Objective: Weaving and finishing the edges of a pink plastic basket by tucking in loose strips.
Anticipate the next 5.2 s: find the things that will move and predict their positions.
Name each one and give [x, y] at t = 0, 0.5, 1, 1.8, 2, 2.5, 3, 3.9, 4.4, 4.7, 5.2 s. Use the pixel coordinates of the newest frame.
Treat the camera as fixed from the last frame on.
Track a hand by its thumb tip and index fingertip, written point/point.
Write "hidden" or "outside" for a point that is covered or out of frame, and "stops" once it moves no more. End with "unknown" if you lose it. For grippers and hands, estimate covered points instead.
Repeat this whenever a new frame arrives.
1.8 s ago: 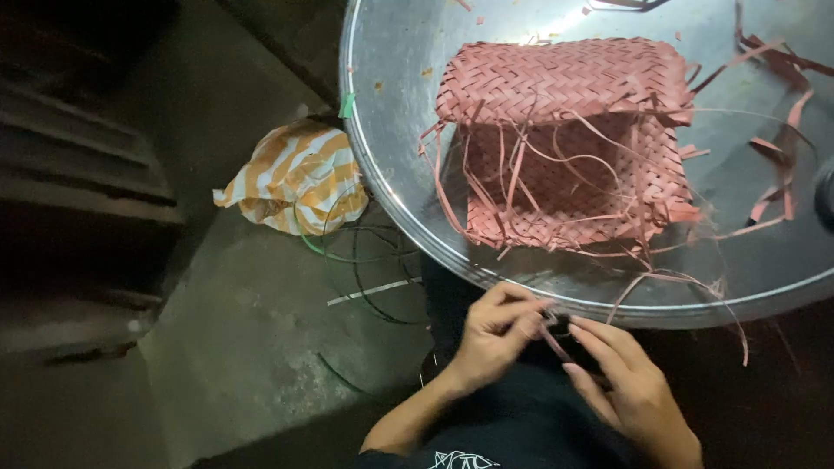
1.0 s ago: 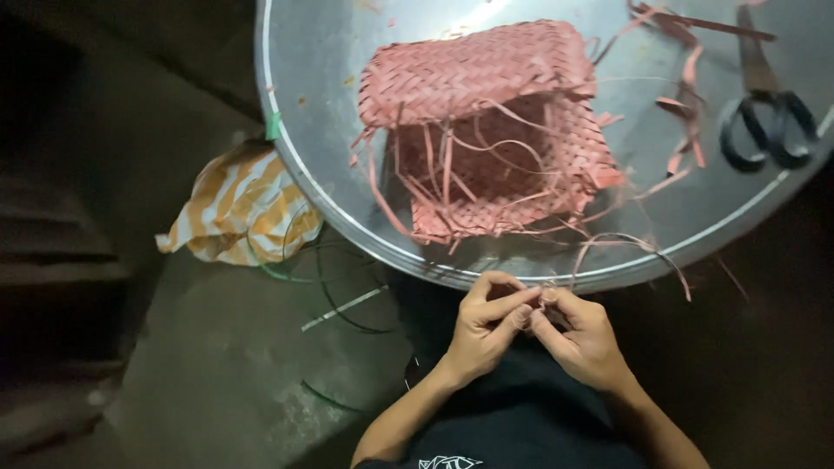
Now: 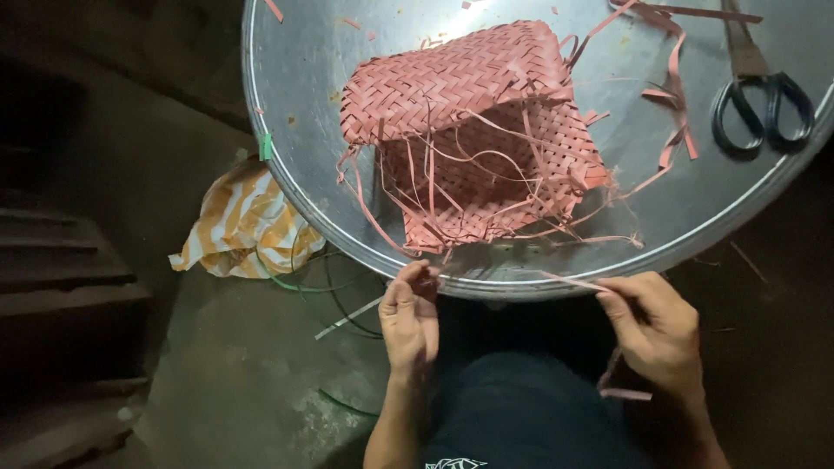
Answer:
pink woven basket: [472, 135] [472, 135] [472, 135] [472, 141] [471, 142] [461, 143] [469, 138] [468, 140] [465, 135] [458, 136] [454, 136]
thin pink plastic strip: [602, 292] [681, 324] [566, 270] [525, 259] [507, 251] [508, 239] [504, 247] [506, 246] [507, 235] [492, 242] [443, 261]
left hand: [403, 284]/[418, 270] [457, 327]/[472, 289] [490, 266]/[493, 253] [493, 231]/[497, 219] [494, 236]/[508, 257] [504, 241]/[501, 227] [499, 233]/[500, 234] [504, 243]/[504, 230] [486, 255]/[478, 237] [435, 260]/[413, 241] [428, 249]/[423, 238]
right hand: [602, 297]/[599, 284] [710, 295]/[704, 287] [573, 287]/[565, 270] [531, 273]/[527, 253] [516, 260]/[512, 247] [515, 243]/[512, 238] [511, 247]/[510, 244] [513, 252]/[513, 249] [515, 236]/[514, 234] [499, 244]/[497, 240] [455, 267]/[444, 257]

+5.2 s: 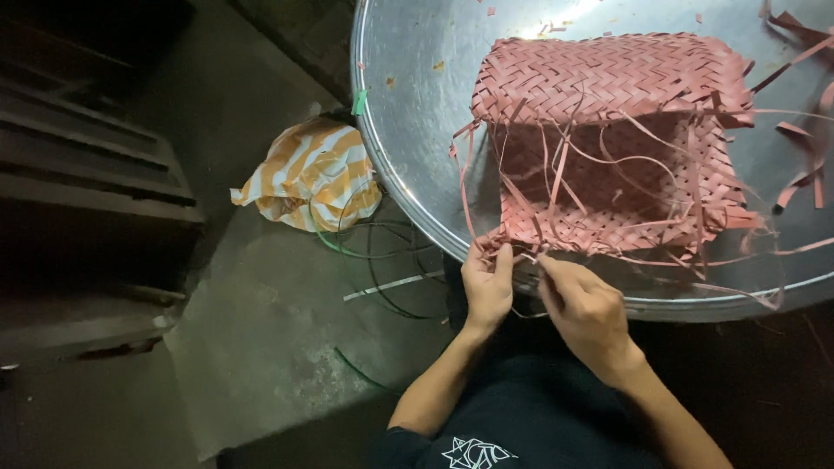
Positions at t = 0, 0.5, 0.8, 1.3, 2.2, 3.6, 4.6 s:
pink woven basket: [610, 141] [618, 148] [622, 148] [623, 144] [626, 149] [640, 161] [649, 156]
thin pink plastic strip: [532, 263] [535, 259] [531, 259] [531, 261] [537, 270] [568, 292] [570, 288]
left hand: [509, 247]/[506, 235] [512, 245]/[508, 232] [515, 247]/[512, 235] [530, 282]/[524, 236] [538, 288]/[527, 230] [537, 279]/[537, 249] [561, 274]/[561, 270]
right hand: [541, 273]/[536, 260] [541, 262]/[540, 258] [541, 263]/[540, 261] [548, 259]/[545, 246] [554, 277]/[541, 272] [574, 295]/[576, 292] [566, 288]/[569, 283]

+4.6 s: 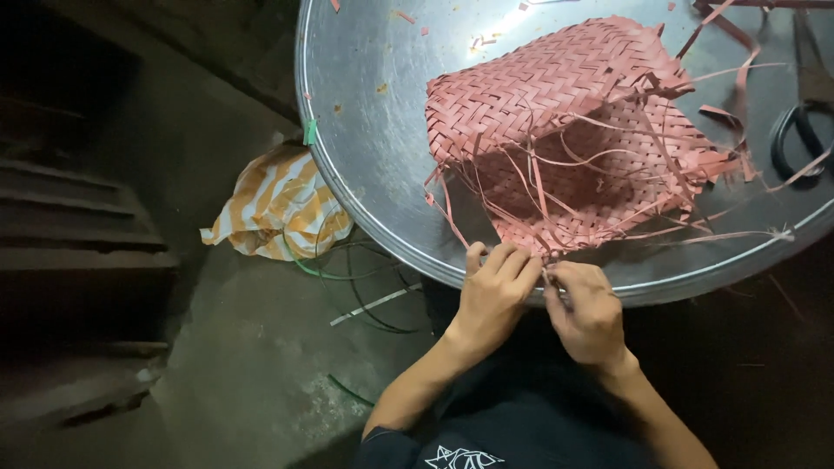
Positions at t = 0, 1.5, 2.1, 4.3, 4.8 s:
pink woven basket: [571, 135] [546, 138] [541, 138] [532, 142] [524, 145]
thin pink plastic strip: [550, 278] [545, 277] [547, 285] hidden [555, 321]
left hand: [538, 267]/[536, 263] [505, 262]/[495, 271] [513, 280]/[505, 268] [518, 277]/[520, 262] [424, 219]/[428, 198]

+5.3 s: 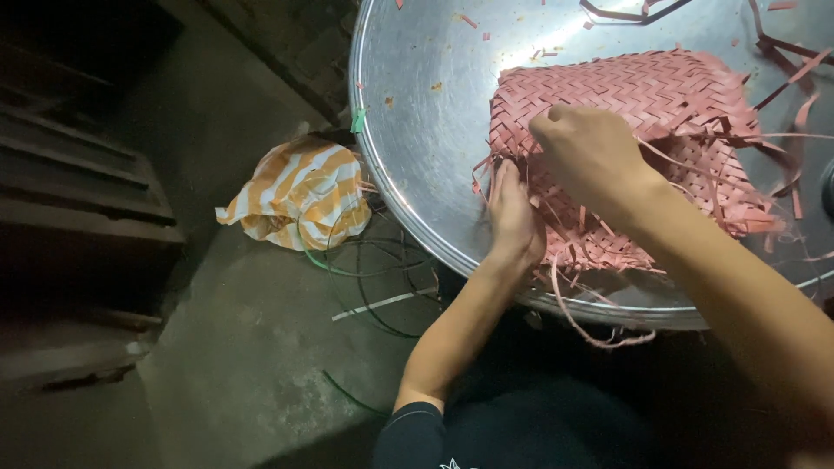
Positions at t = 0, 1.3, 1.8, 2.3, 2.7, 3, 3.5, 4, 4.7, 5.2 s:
thin pink plastic strip: [568, 313] [532, 302] [537, 302] [558, 301] [556, 302] [562, 302] [574, 306] [612, 280] [589, 322] [583, 324]
left hand: [510, 164]/[505, 157] [527, 159]/[532, 152] [523, 160]/[539, 166] [528, 177]/[526, 178] [523, 186]/[542, 192] [535, 177]/[554, 185] [535, 192]/[544, 194] [541, 209]/[545, 214] [548, 219]/[545, 219] [541, 188]/[551, 177]
right hand: [553, 148]/[548, 144] [526, 151]/[533, 156] [531, 161]/[532, 154] [548, 169]/[556, 161] [550, 170]/[551, 163] [542, 168]/[544, 161] [548, 180]/[534, 171] [563, 167]/[560, 157] [577, 213]/[555, 206] [554, 198]/[548, 197]

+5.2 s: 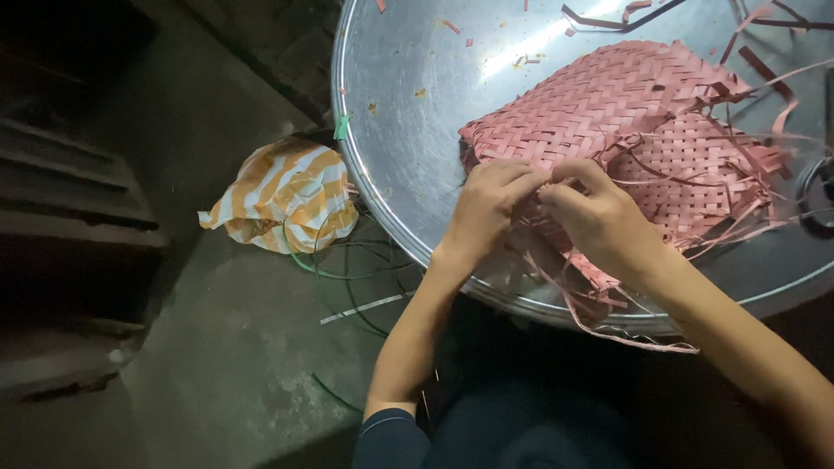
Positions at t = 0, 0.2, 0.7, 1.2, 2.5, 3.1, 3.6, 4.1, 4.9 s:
pink woven basket: [620, 154] [622, 157] [622, 157] [621, 158] [620, 157] [619, 161] [618, 151] [615, 140] [574, 151]
thin pink plastic strip: [579, 323] [599, 306] [578, 312] [577, 317] [595, 314] [611, 321] [579, 327] [585, 310] [488, 257]
left hand: [537, 190]/[546, 179] [537, 190]/[549, 178] [530, 199]/[543, 189] [538, 209]/[539, 180] [526, 194]/[514, 192] [506, 189]/[491, 194] [529, 185]/[545, 172] [521, 174]/[532, 158] [431, 203]/[440, 193]
right hand: [550, 200]/[544, 199] [547, 194]/[543, 193] [550, 180]/[554, 163] [546, 194]/[536, 183] [558, 203]/[559, 199] [594, 217]/[595, 211] [567, 223]/[586, 231] [565, 232]/[565, 236] [825, 354]/[816, 341]

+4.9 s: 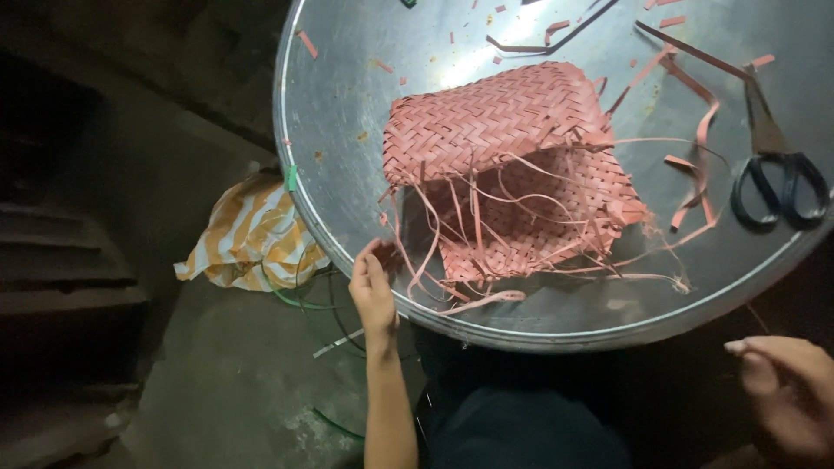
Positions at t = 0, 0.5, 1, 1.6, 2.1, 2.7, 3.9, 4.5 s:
pink woven basket: [506, 172] [506, 172] [506, 172] [512, 180] [540, 153] [537, 188] stops
thin pink plastic strip: [437, 297] [441, 306] [451, 314] [448, 297] [480, 241] stops
wide pink plastic strip: [704, 128] [704, 128] [704, 128] [756, 147] [812, 260] [615, 302] [620, 344] [598, 380]
left hand: [371, 254]/[381, 240] [403, 274]/[412, 256] [416, 277]/[423, 270] [410, 276]/[413, 270] [455, 272]/[423, 246] [589, 388]/[587, 378] [561, 390]/[566, 350] [580, 361]/[586, 352]
right hand: [754, 363]/[745, 349] outside [761, 229]/[762, 223] [749, 205]/[750, 202] [778, 307]/[784, 304] [596, 335]/[592, 334] [608, 356]/[579, 348] [586, 392]/[579, 353]

